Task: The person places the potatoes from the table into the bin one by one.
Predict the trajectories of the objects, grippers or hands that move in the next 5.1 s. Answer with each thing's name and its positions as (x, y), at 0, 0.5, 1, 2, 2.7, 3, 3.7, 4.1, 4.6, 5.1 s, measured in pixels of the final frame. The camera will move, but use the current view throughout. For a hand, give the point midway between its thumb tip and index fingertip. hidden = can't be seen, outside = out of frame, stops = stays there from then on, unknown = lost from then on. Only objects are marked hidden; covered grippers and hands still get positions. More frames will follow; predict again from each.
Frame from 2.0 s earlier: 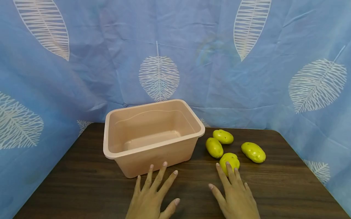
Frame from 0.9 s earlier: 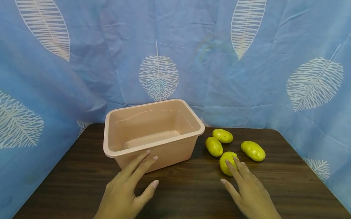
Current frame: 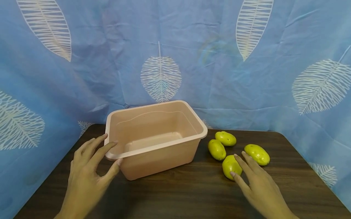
right hand: (236, 165) (243, 156) (244, 152) (251, 151) (251, 152) (252, 151) (253, 150) (255, 149) stops

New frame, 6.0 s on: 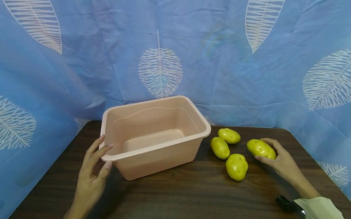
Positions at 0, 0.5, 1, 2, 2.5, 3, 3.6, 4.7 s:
long yellow potato: (261, 150) (260, 148) (258, 147) (257, 144) (256, 143) (253, 142) (245, 138) (220, 125)
right hand: (262, 147) (261, 145) (260, 144) (259, 142) (258, 140) (254, 140) (247, 136) (221, 123)

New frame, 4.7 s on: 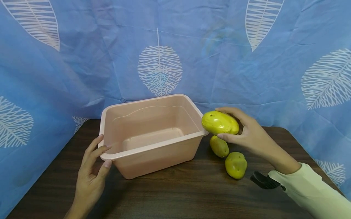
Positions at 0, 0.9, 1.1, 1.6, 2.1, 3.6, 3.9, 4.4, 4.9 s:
long yellow potato: (220, 123) (198, 113) (193, 111) (181, 108) (170, 103) (145, 97) (139, 98) (135, 104) (132, 110)
right hand: (221, 122) (199, 111) (194, 109) (181, 106) (171, 101) (147, 96) (140, 97) (136, 103) (132, 109)

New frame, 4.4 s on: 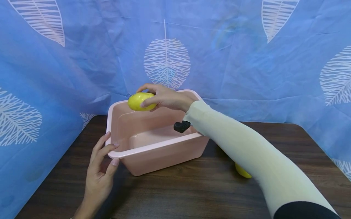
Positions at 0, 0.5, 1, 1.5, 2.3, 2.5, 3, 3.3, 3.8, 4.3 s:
long yellow potato: (142, 102) (139, 108) (136, 109) (135, 111) (135, 122) (136, 122) (139, 124) (139, 124) (139, 122) (143, 145)
right hand: (142, 100) (139, 106) (137, 107) (136, 109) (136, 120) (137, 121) (140, 122) (140, 122) (139, 121) (141, 119)

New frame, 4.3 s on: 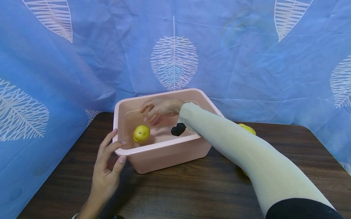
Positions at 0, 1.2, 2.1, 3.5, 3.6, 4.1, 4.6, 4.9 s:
right hand: (146, 117) (144, 114) (157, 103) (197, 96) (200, 96) (217, 93) (234, 92) (244, 96)

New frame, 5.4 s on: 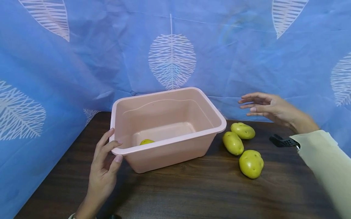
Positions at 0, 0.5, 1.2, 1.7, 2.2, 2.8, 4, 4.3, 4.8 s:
oval yellow potato: (243, 131) (243, 131) (243, 131) (243, 131) (241, 130) (241, 130) (247, 126) stops
right hand: (250, 104) (252, 114) (249, 122) (247, 125) (246, 127) (244, 128) (248, 124) stops

